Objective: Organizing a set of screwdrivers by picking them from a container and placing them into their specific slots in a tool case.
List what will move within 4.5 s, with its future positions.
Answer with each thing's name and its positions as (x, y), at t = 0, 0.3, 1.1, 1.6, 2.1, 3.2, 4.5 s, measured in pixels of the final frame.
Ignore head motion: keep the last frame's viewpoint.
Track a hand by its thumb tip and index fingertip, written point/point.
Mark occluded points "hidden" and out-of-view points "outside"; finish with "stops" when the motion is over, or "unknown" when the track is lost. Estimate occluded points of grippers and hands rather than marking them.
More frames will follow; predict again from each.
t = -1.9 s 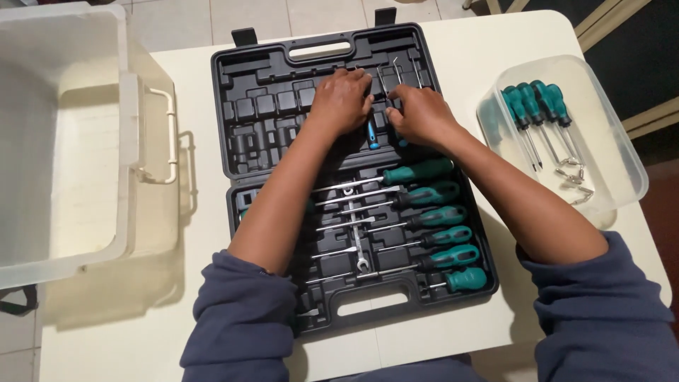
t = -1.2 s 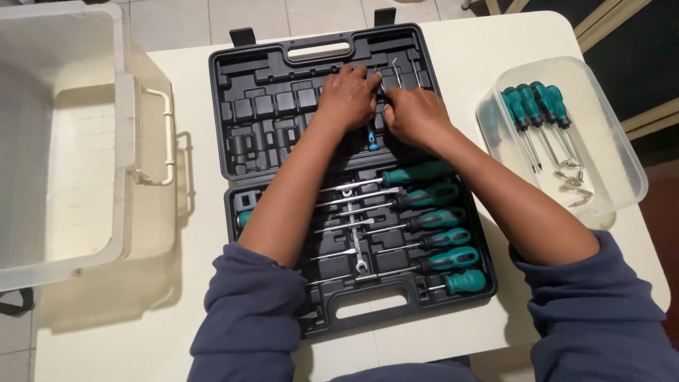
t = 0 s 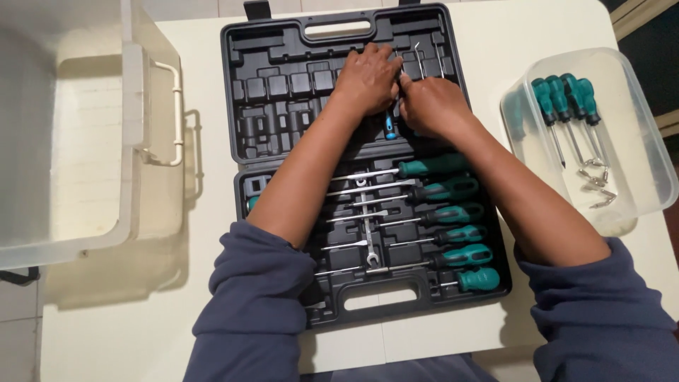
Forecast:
left hand: (396, 83)/(397, 64) (396, 82)/(397, 63) (395, 84)/(399, 58) (396, 84)/(399, 56) (404, 77)/(396, 65) (402, 82)/(390, 73) (423, 156)/(417, 117)
right hand: (403, 100)/(403, 76) (405, 99)/(405, 77) (405, 116)/(411, 87) (406, 115)/(409, 88) (405, 115)/(408, 89) (402, 115)/(407, 86) (400, 58)/(407, 60)

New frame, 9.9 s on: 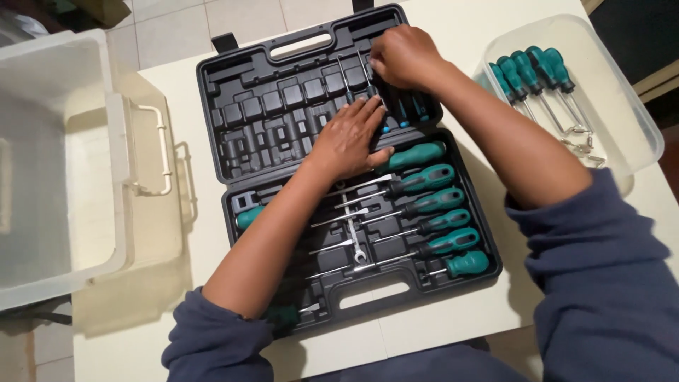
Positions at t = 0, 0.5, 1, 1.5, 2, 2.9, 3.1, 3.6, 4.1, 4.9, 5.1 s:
left hand: (392, 150)/(384, 106) (393, 149)/(386, 108) (390, 127)/(385, 106) (347, 65)/(343, 77) (351, 58)/(351, 64) (324, 42)/(322, 51) (318, 59)/(320, 67) (337, 77)/(330, 79) (339, 76)/(330, 79) (334, 79)/(331, 76) (331, 85)/(329, 81)
right hand: (372, 61)/(377, 61) (365, 54)/(366, 47) (367, 53)/(369, 42) (373, 122)/(397, 116) (376, 122)/(384, 120) (377, 119)/(387, 121) (358, 124)/(380, 119) (408, 87)/(414, 95) (393, 123)/(415, 113) (420, 89)/(425, 96) (401, 109)/(429, 120)

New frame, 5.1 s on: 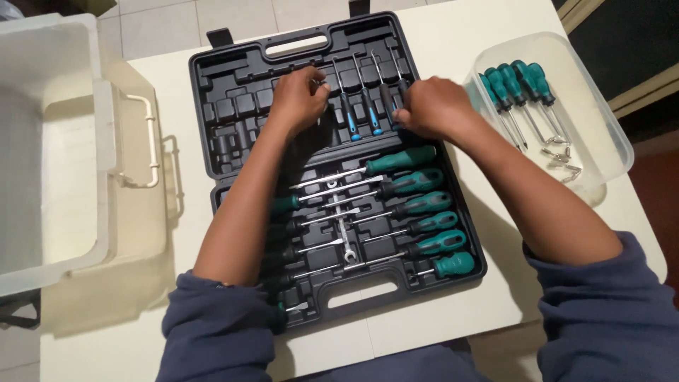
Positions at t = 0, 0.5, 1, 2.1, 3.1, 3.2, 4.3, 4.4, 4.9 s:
green-handled screwdriver: (547, 99) (547, 99) (547, 99) (547, 99) (544, 93) (543, 92) (552, 94) (552, 94) (546, 67)
left hand: (327, 85)/(325, 81) (288, 140)/(277, 129) (246, 172)/(237, 159) (249, 176)/(244, 163) stops
right hand: (395, 112)/(422, 123) (390, 121)/(410, 118) (394, 120)/(419, 120) (496, 138)/(496, 139) (559, 114)/(561, 119) (560, 115)/(561, 121) (556, 105)/(559, 119) (556, 104)/(559, 118) (550, 93)/(544, 97)

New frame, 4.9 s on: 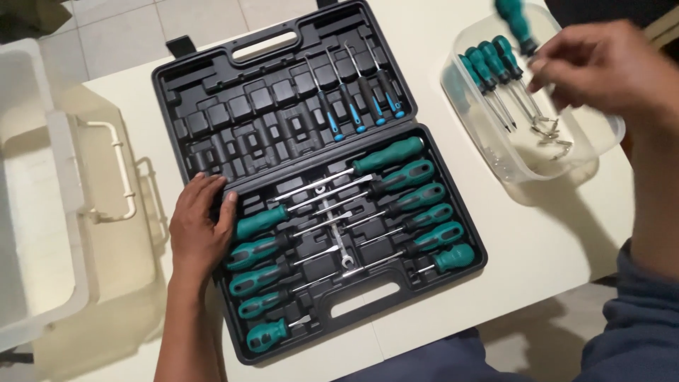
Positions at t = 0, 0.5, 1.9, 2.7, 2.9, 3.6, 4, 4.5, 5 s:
green-handled screwdriver: (527, 45) (318, 189) (192, 162) (186, 172) (169, 157) (196, 142) (192, 142) (189, 147) (185, 146)
left hand: (231, 195)/(224, 181) (254, 216)/(260, 186) (208, 188)/(203, 173) (216, 186)/(203, 163) (201, 179)/(174, 161) (213, 165)/(197, 153) (202, 166)/(191, 156) (201, 185)/(197, 174) (208, 186)/(201, 161)
right hand: (535, 72)/(528, 76) (347, 173)/(339, 171) (332, 184)/(331, 183) (334, 185)/(335, 183) (333, 188)/(334, 187) (334, 190)/(335, 188) (333, 189)/(334, 187) (316, 177)/(318, 172) (203, 124)/(195, 118)

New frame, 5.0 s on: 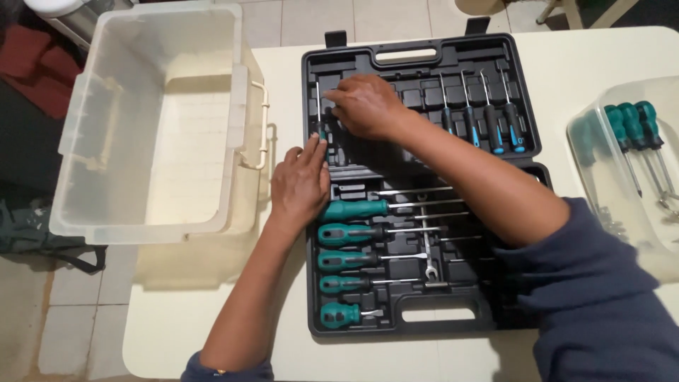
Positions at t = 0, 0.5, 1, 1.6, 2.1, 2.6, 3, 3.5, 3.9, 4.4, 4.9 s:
right hand: (338, 109)/(332, 103) (341, 116)/(314, 93) (330, 117)/(314, 91) (329, 119)/(313, 93) (338, 120)/(329, 93) (337, 121)/(325, 106) (322, 135)/(320, 133) (323, 135)/(323, 133) (371, 129)/(354, 111) (673, 130)/outside (652, 143)/(659, 131)

